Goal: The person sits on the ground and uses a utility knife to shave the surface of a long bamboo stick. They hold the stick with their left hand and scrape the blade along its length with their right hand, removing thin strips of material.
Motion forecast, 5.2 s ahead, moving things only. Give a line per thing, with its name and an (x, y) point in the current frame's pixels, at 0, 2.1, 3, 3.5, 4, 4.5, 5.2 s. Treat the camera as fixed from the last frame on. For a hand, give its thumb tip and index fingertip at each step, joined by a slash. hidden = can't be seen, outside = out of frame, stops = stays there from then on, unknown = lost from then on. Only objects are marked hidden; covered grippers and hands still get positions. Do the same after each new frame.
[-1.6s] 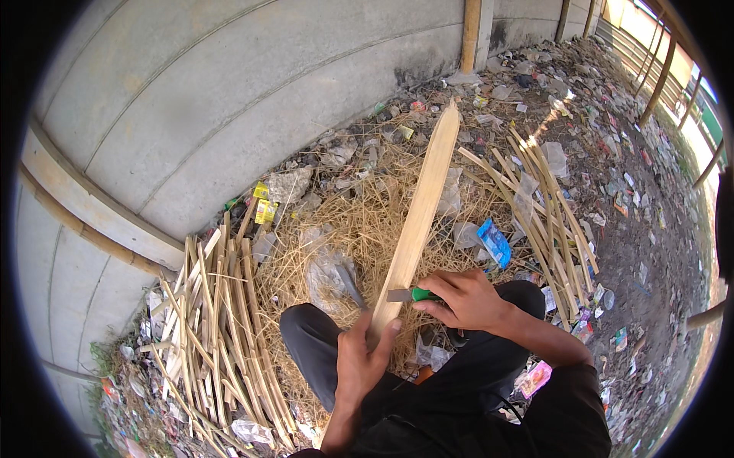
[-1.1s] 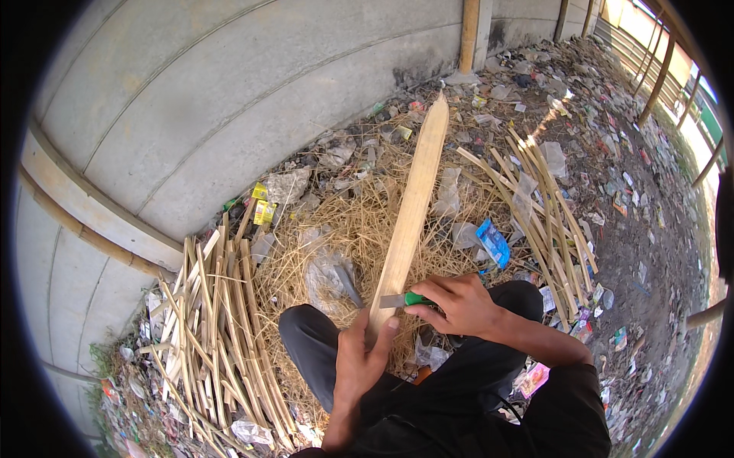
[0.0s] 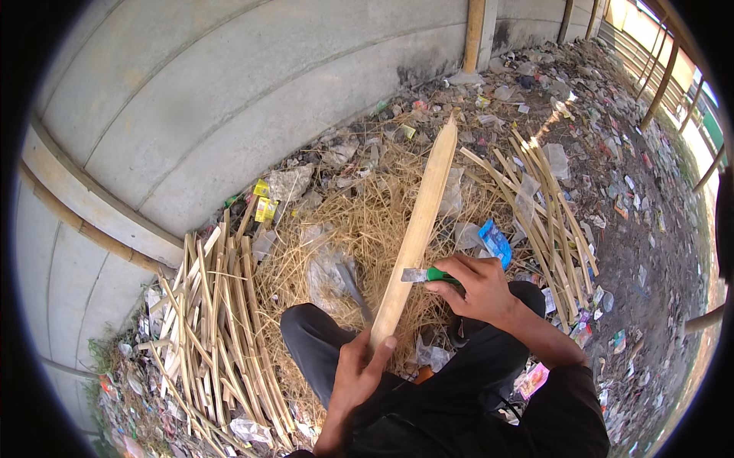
long flat bamboo stick: (414, 245) (424, 256) (410, 274) (442, 270) (423, 238) (429, 238) (429, 242)
green-handled utility knife: (434, 275) (442, 284) (496, 217) (493, 235) (428, 311) (419, 314) (422, 313)
left hand: (391, 338)/(391, 342) (397, 344)/(377, 356) (382, 365)/(364, 374) (404, 353)/(397, 356) (400, 333)/(392, 342) (409, 333)/(395, 335) (408, 336)/(391, 342)
right hand: (427, 288)/(435, 272) (435, 295)/(447, 279) (483, 222)/(485, 214) (457, 251)/(455, 246) (423, 323)/(434, 303) (415, 326)/(425, 306) (416, 325)/(428, 306)

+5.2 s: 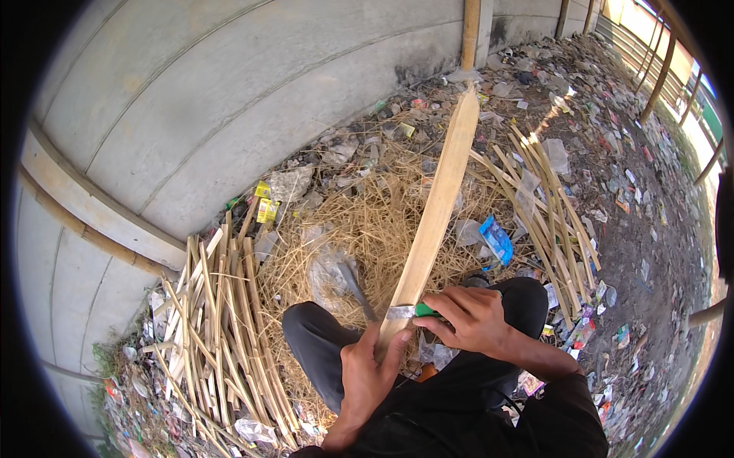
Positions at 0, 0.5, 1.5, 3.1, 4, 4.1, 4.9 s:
long flat bamboo stick: (428, 238) (425, 243) (425, 239) (429, 272) (411, 268) (409, 268) (404, 265)
green-handled utility knife: (421, 309) (468, 267) (425, 311) (523, 190) (511, 183) (509, 182) (483, 244)
left hand: (407, 333)/(392, 339) (401, 343)/(389, 350) (405, 338)/(393, 334) (397, 357)/(385, 356) (384, 354)/(373, 359) stops
right hand: (415, 321)/(427, 303) (460, 277)/(471, 259) (420, 323)/(431, 303) (495, 190)/(497, 182) (500, 189)/(509, 168) (500, 191)/(509, 170) (485, 253)/(476, 229)

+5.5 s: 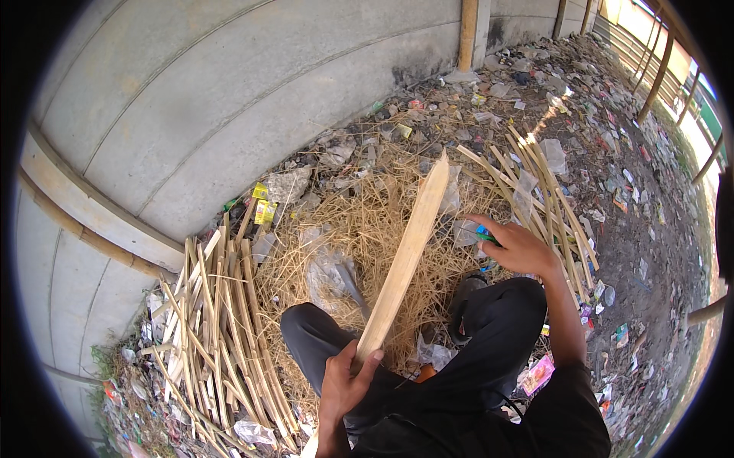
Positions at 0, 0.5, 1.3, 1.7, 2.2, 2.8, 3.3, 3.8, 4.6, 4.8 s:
long flat bamboo stick: (403, 268) (409, 258) (418, 244) (416, 248) (420, 255) (436, 296) (419, 268) (431, 266) (419, 250) (420, 250)
green-handled utility knife: (484, 237) (451, 273) (419, 314) (435, 289) (449, 270) (524, 163) (476, 246) (472, 249) (420, 307) (425, 303)
left hand: (379, 353)/(371, 353) (384, 345)/(374, 349) (401, 334)/(396, 328) (398, 340)/(396, 339) (395, 350)/(392, 348) (389, 377)/(387, 378) (392, 350)/(387, 351) (408, 327)/(403, 335) (406, 324)/(398, 312) (406, 325)/(398, 314)
right hand: (482, 245)/(475, 225) (443, 284)/(451, 268) (414, 327)/(424, 306) (426, 307)/(437, 288) (441, 282)/(451, 264) (513, 170)/(518, 166) (449, 252)/(452, 250) (442, 259)/(442, 259) (416, 320)/(426, 302) (418, 316)/(429, 298)

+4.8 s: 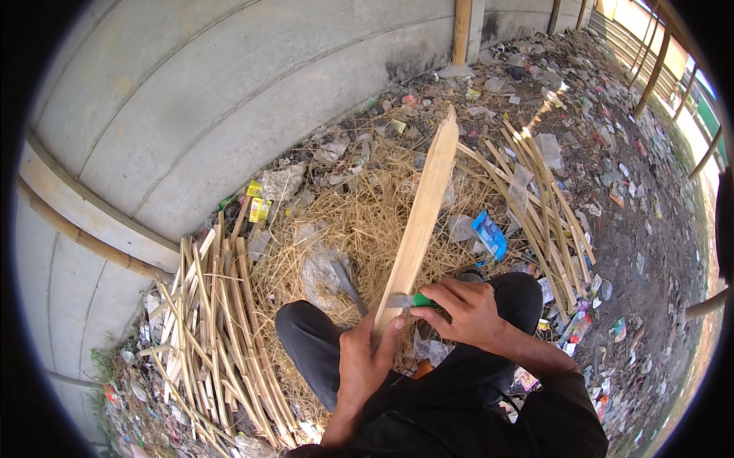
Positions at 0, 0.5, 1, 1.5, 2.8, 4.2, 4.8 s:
long flat bamboo stick: (413, 246) (408, 252) (404, 259) (401, 280) (375, 314) (401, 275) (393, 260)
green-handled utility knife: (419, 300) (420, 294) (428, 276) (451, 228) (567, 132) (429, 265) (408, 296)
left hand: (400, 322)/(392, 311) (393, 331)/(386, 333) (387, 342)/(382, 340) (382, 362)/(376, 358) (362, 381)/(358, 387) (399, 318)/(400, 310) (395, 314)/(399, 314)
right hand: (412, 313)/(423, 295) (417, 308)/(427, 288) (420, 292)/(432, 275) (444, 240)/(454, 223) (552, 119)/(553, 124) (426, 274)/(431, 253) (404, 311)/(410, 287)

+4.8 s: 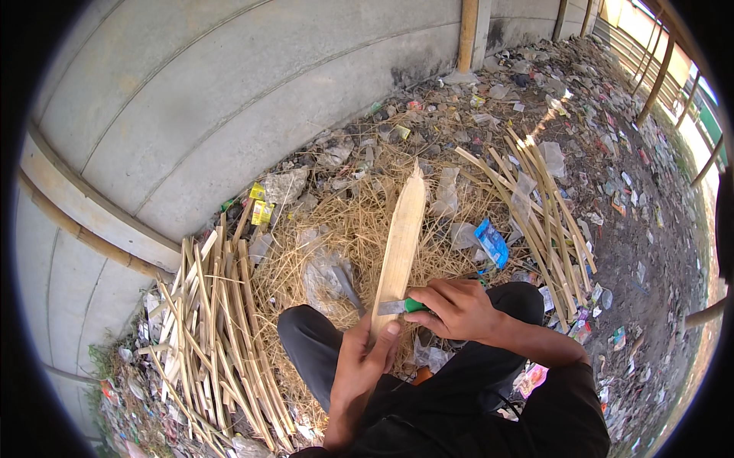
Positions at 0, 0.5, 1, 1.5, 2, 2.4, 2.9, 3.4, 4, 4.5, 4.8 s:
long flat bamboo stick: (396, 268) (392, 271) (395, 298) (392, 299) (393, 296) (391, 296) (391, 294) (415, 337) (396, 300) stops
green-handled utility knife: (411, 305) (407, 306) (435, 267) (432, 270) (435, 270) (432, 269) (434, 264) (539, 147) (429, 291) stops
left hand: (397, 322)/(400, 322) (393, 324)/(396, 328) (390, 353)/(390, 364) (386, 356)/(386, 367) (384, 356)/(384, 356) (384, 355)/(382, 351) (386, 354)/(382, 349) (387, 384)/(387, 385) (386, 356)/(382, 351) (393, 355)/(382, 347) (393, 356)/(382, 350)
right hand: (406, 319)/(412, 296) (403, 319)/(413, 299) (427, 280)/(439, 259) (424, 285)/(435, 261) (427, 287)/(436, 264) (425, 285)/(435, 261) (426, 280)/(438, 256) (519, 156)/(525, 159) (422, 306)/(432, 282) (422, 305)/(433, 282) (426, 299)/(437, 277)

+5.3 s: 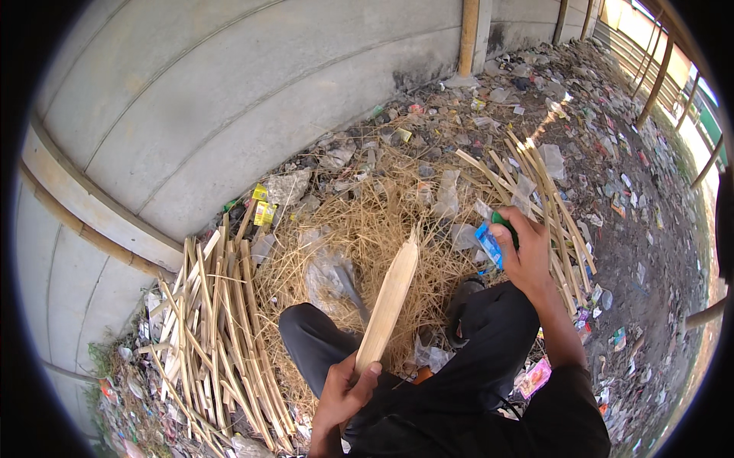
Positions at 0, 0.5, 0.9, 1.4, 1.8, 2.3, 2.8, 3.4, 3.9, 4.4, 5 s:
long flat bamboo stick: (387, 309) (394, 296) (399, 291) (406, 294) (416, 312) (394, 288) (397, 286) (406, 303) (406, 289) (412, 306) (408, 289)
green-handled utility knife: (498, 219) (416, 313) (413, 318) (435, 284) (483, 211) (411, 315) (407, 317) (496, 213) (412, 319) (497, 214) (413, 316)
left hand: (378, 363)/(377, 368) (392, 343)/(393, 351) (405, 335)/(403, 331) (406, 343)/(407, 343) (407, 363)/(404, 369) (386, 338)/(389, 354) (397, 333)/(387, 324) (394, 350)/(382, 350) (401, 331)/(383, 326) (398, 353)/(380, 350) (414, 337)/(379, 324)
right hand: (490, 225)/(496, 215) (412, 327)/(417, 307) (410, 330)/(416, 307) (427, 299)/(436, 278) (469, 230)/(479, 215) (409, 327)/(415, 305) (405, 331)/(411, 308) (476, 229)/(487, 215) (408, 330)/(418, 310) (479, 232)/(491, 218) (411, 326)/(420, 308)

